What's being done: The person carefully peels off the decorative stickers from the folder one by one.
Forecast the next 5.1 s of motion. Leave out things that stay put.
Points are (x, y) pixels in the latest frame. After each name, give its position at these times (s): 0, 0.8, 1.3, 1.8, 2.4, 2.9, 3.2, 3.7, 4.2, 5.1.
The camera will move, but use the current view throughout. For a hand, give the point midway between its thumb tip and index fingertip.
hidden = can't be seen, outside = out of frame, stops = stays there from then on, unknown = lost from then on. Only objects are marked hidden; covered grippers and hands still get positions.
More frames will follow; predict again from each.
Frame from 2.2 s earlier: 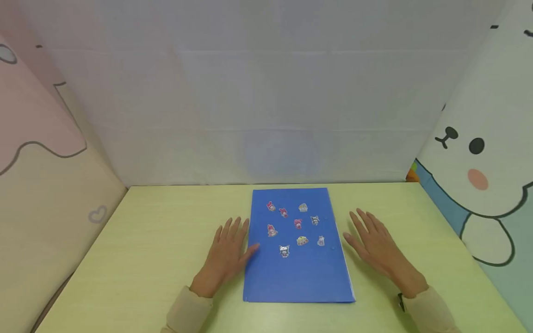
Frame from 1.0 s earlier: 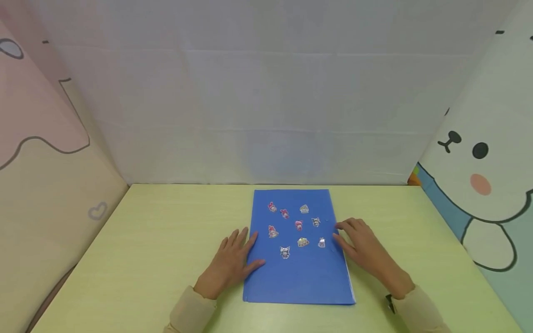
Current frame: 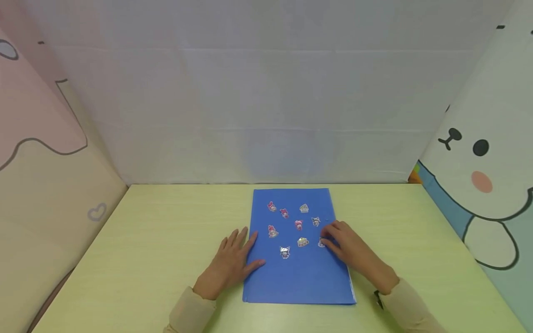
small pale purple character sticker: (321, 243) (322, 243) (332, 236) (346, 231) (362, 230) (375, 234) (377, 236) (377, 236) hidden hidden
right hand: (322, 241) (322, 241) (331, 234) (346, 229) (363, 228) (375, 232) (377, 234) (376, 236) (371, 233) (352, 223)

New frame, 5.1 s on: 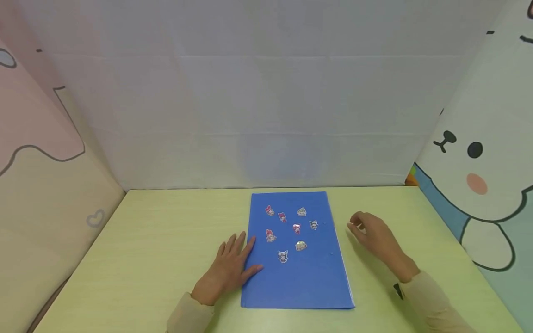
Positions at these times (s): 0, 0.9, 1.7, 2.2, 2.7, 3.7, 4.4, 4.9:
right hand: (350, 225) (332, 222) (320, 223) (315, 224) (315, 224) (314, 224) (313, 222) (319, 221)

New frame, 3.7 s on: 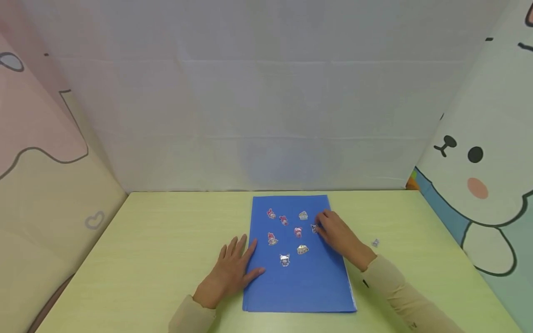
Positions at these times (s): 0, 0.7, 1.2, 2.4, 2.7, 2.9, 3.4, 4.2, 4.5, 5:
black and white Kuromi sticker: (315, 228) (315, 228) (319, 226) (337, 225) (341, 225) (344, 225) (352, 228) (361, 233) stops
right hand: (316, 227) (315, 225) (320, 224) (338, 222) (343, 223) (346, 223) (354, 226) (362, 230) stops

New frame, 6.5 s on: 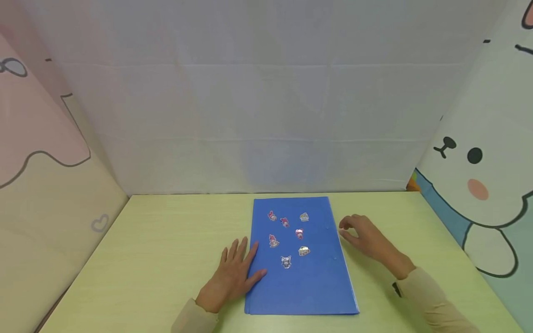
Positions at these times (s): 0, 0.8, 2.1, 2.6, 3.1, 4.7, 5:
yellowish round character sticker: (304, 251) (304, 251) (304, 251) (303, 251) (303, 249) (326, 240) (329, 240)
right hand: (339, 231) (322, 238) (305, 248) (304, 248) (304, 247) (328, 238) (331, 238)

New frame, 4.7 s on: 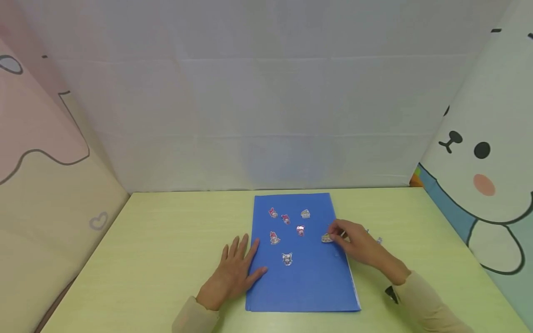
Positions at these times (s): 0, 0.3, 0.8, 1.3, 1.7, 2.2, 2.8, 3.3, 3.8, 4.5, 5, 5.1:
yellowish round character sticker: (327, 239) (331, 239) (341, 237) (349, 238) (355, 241) (360, 243) (361, 245) (361, 245) hidden hidden hidden hidden
right hand: (329, 237) (333, 237) (344, 235) (352, 236) (357, 238) (360, 242) (361, 244) (360, 243) (354, 237) (343, 231) (337, 229) (336, 229)

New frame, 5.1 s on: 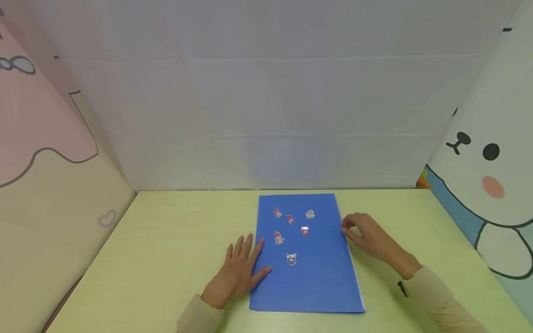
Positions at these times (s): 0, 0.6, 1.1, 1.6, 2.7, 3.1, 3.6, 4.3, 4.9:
shiny pink character sticker: (305, 230) (305, 230) (305, 230) (305, 230) (304, 231) (304, 232) (305, 231) (321, 228) (334, 226)
right hand: (341, 230) (337, 230) (329, 230) (318, 232) (304, 232) (304, 230) (307, 228) (321, 224) (334, 224)

